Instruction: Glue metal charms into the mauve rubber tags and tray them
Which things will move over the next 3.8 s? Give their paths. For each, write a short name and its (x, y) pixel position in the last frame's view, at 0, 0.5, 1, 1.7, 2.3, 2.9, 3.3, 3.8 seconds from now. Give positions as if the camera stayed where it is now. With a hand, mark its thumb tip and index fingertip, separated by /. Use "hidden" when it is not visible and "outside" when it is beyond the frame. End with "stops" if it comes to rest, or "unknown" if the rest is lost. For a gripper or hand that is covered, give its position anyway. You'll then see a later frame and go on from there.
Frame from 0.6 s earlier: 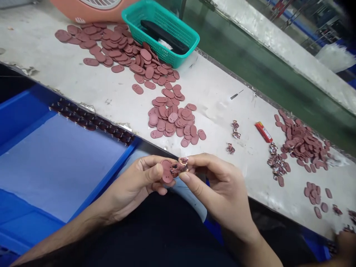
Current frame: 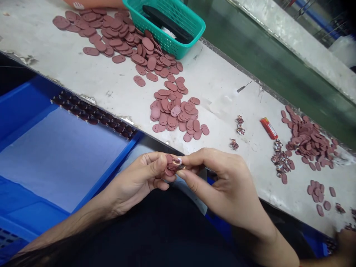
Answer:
mauve oval rubber tag: (170, 165) (169, 166) (165, 171) (162, 175) (158, 169) (138, 138) (107, 133) (91, 127)
shiny metal charm: (177, 165) (175, 166) (174, 176) (172, 181) (164, 176) (135, 149) (105, 138) (87, 130)
left hand: (168, 155)/(176, 168) (169, 156)/(176, 169) (170, 164)/(176, 169) (163, 167)/(171, 178) (162, 163)/(169, 173) (141, 157)/(137, 156) (103, 135)/(108, 139) (96, 127)/(93, 127)
right hand: (182, 173)/(178, 167) (182, 172)/(177, 169) (181, 180)/(170, 178) (176, 195)/(167, 168) (172, 179)/(162, 172) (144, 155)/(140, 146) (123, 160)/(117, 150) (160, 154)/(155, 150)

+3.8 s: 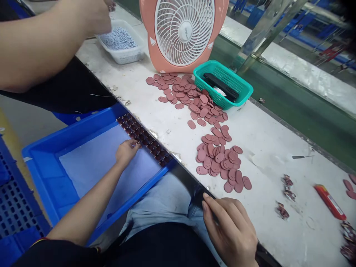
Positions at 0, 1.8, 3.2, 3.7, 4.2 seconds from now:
translucent glue bottle: (273, 159) (271, 156) hidden outside hidden
mauve oval rubber tag: hidden hidden hidden (217, 208) (232, 219)
left hand: (140, 145)/(137, 143) (220, 208)/(224, 191) outside/(226, 248) (217, 209)/(221, 198) (238, 222)/(237, 207)
right hand: (207, 201)/(205, 196) (258, 159)/(265, 159) unknown

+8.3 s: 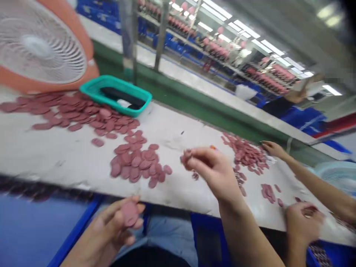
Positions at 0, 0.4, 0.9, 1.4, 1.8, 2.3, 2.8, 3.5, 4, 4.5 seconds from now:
mauve oval rubber tag: hidden (127, 232) (127, 231) (126, 230) (123, 233) (120, 254) (119, 247) (122, 235) (117, 234) (97, 208)
shiny metal charm: (186, 156) (141, 220) (133, 228) (133, 228) (130, 233) outside (127, 259) (129, 235) (125, 235) (90, 224)
right hand: (186, 156)/(185, 153) (141, 231)/(136, 223) (138, 233)/(130, 230) (136, 233)/(128, 231) (135, 237)/(126, 238) outside (136, 254)/(128, 251) (132, 240)/(130, 231) (129, 237)/(123, 235) (107, 223)/(94, 219)

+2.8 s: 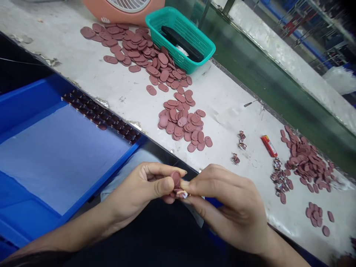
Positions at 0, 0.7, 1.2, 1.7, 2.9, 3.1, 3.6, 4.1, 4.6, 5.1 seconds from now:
translucent glue bottle: (230, 113) (230, 113) (230, 113) (230, 113) (230, 113) (230, 113) (231, 113) (247, 142) (208, 162) (244, 174)
mauve oval rubber tag: (176, 182) (174, 174) (170, 171) (156, 143) (104, 132) (106, 133) (107, 132) (109, 130) (114, 127) (114, 127)
shiny metal charm: (181, 194) (178, 177) (174, 175) (146, 153) (98, 133) (99, 133) hidden hidden hidden hidden
mauve oval rubber tag: hidden hidden hidden hidden hidden hidden hidden (162, 125) (177, 178) (165, 162)
left hand: (180, 180)/(186, 178) (180, 172)/(180, 173) (174, 165)/(178, 169) (156, 159)/(148, 159) (109, 131)/(105, 131) (111, 131)/(107, 132) (145, 125)/(143, 116) (161, 120)/(161, 121) (177, 177)/(173, 176) (159, 159)/(172, 154)
right hand: (188, 194)/(183, 189) (182, 182)/(179, 174) (178, 178)/(175, 174) (159, 159)/(152, 150) (220, 127)/(221, 124) (226, 121)/(230, 123) (219, 114)/(225, 117) (221, 140)/(225, 136) (182, 172)/(192, 156) (226, 177)/(229, 159)

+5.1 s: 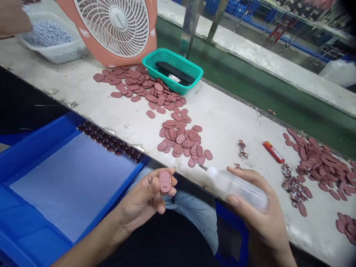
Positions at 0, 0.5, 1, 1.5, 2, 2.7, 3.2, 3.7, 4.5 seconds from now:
translucent glue bottle: (239, 189) (240, 227) (233, 224) (236, 225) (234, 224) (234, 219) (243, 143) (228, 129) (228, 129)
mauve oval rubber tag: (165, 182) (172, 187) (172, 188) (170, 189) (170, 189) (170, 190) (162, 179) (167, 184) (176, 192)
shiny metal charm: (237, 166) (237, 166) (237, 166) (237, 166) (237, 166) (237, 166) (237, 166) (237, 166) (192, 188)
left hand: (159, 180)/(172, 173) (169, 188)/(177, 178) (169, 188)/(178, 178) (169, 190)/(177, 179) (169, 191)/(177, 179) (168, 190)/(176, 179) (163, 180)/(165, 169) unknown
right hand: (224, 192)/(227, 173) (243, 265)/(227, 204) (232, 241)/(221, 201) (235, 245)/(223, 201) (237, 234)/(223, 200) (235, 225)/(221, 197) (255, 149)/(239, 134) (239, 145)/(240, 138) (191, 200)/(193, 187)

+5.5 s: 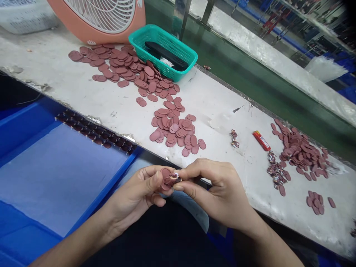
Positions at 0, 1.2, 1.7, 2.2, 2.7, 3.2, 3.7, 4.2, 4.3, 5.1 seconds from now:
translucent glue bottle: (221, 119) (221, 119) (221, 119) (221, 119) (221, 119) (221, 119) (221, 119) (221, 119) (221, 119) (228, 116)
mauve oval rubber tag: (166, 179) (162, 192) (162, 182) (162, 180) (163, 167) (148, 151) (105, 148) (108, 150) (109, 151) hidden
shiny metal charm: (174, 177) (169, 212) (169, 187) (166, 183) (168, 169) (138, 160) (95, 153) (103, 152) (103, 153) hidden
left hand: (165, 171)/(173, 179) (164, 203)/(170, 186) (161, 178)/(170, 180) (164, 180)/(169, 178) (152, 162)/(168, 161) (151, 161)/(145, 162) (107, 150)/(104, 152) (113, 149)/(108, 151) (114, 148)/(108, 151) (143, 150)/(148, 150)
right hand: (175, 185)/(176, 184) (176, 208)/(169, 207) (173, 193)/(167, 184) (169, 189)/(165, 184) (169, 175)/(166, 170) (151, 165)/(144, 157) (168, 170)/(160, 165) (188, 161)/(181, 157) (190, 160)/(184, 155) (220, 113)/(222, 113)

